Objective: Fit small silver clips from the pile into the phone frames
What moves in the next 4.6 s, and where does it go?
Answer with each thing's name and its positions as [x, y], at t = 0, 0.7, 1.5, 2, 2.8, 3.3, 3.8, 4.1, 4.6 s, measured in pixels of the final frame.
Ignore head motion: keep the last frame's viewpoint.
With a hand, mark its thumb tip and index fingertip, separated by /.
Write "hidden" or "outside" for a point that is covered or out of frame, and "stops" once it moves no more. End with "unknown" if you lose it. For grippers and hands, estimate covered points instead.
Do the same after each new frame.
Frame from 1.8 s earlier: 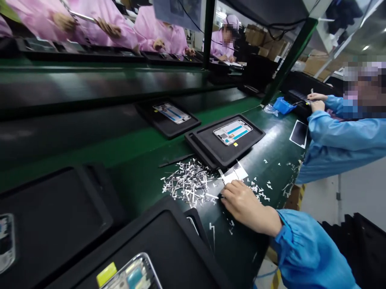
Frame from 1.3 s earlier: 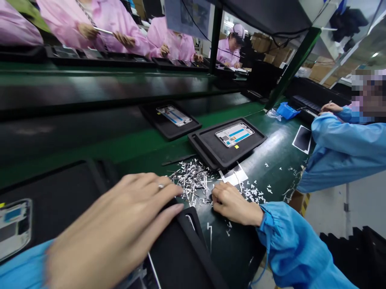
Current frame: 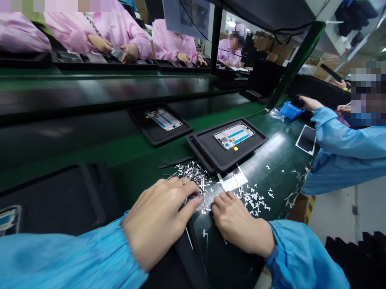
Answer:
thin dark clip strip: hidden [213, 195] [217, 193] [217, 203] hidden hidden hidden hidden hidden
left hand: [198, 196]/[198, 200] [209, 197]/[208, 204] [216, 195]/[216, 204] [230, 192]/[222, 203] unknown
right hand: [216, 217]/[214, 219] [216, 197]/[215, 207] [222, 191]/[221, 201] [238, 189]/[243, 198] unknown

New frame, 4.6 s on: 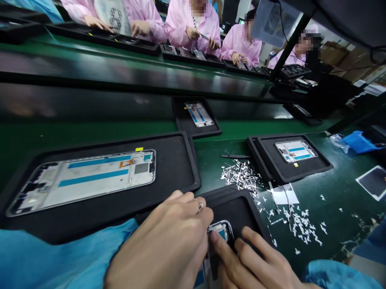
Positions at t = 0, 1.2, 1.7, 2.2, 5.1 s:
left hand: [202, 219]/[201, 234] [191, 227]/[199, 238] [192, 224]/[203, 235] [192, 224]/[203, 238] [184, 236]/[198, 227]
right hand: [240, 265]/[217, 260] [229, 271]/[220, 262] unknown

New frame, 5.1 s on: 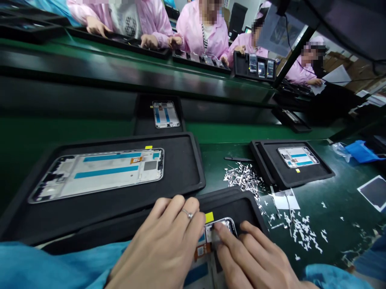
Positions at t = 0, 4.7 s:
left hand: [191, 231]/[203, 224] [268, 234]/[272, 233]
right hand: [235, 255]/[216, 251] [279, 240]/[278, 246]

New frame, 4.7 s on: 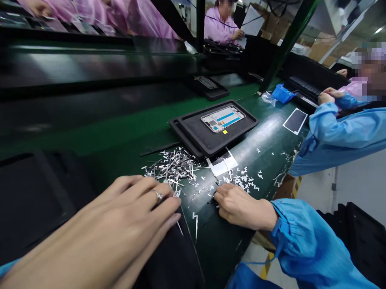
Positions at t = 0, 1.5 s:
left hand: [167, 224]/[180, 217] [203, 200]/[200, 220]
right hand: [221, 205]/[220, 211] [209, 206]/[209, 216]

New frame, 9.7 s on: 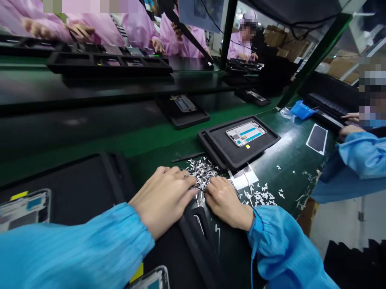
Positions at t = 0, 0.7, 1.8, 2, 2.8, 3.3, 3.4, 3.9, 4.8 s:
thin dark clip strip: hidden [222, 217] [161, 271] hidden hidden hidden hidden hidden hidden
left hand: [196, 186]/[194, 192] [221, 201]/[220, 208] [166, 276]/[170, 286] outside outside [110, 286]/outside [109, 284]/outside outside outside
right hand: [202, 194]/[206, 197] [220, 222]/[222, 227] [253, 206]/[255, 215] [264, 202]/[269, 210] outside outside outside outside outside

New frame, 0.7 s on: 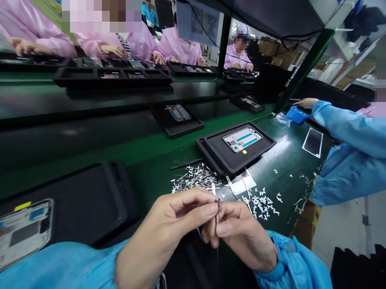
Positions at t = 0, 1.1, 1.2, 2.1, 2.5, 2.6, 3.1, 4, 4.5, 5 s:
thin dark clip strip: [217, 221] [159, 274] hidden hidden hidden hidden hidden hidden hidden hidden
left hand: [216, 205]/[216, 213] [164, 278]/[167, 288] outside outside outside outside outside outside outside outside
right hand: [216, 226]/[217, 231] [250, 211]/[252, 220] [261, 206]/[267, 214] outside outside outside outside outside outside outside

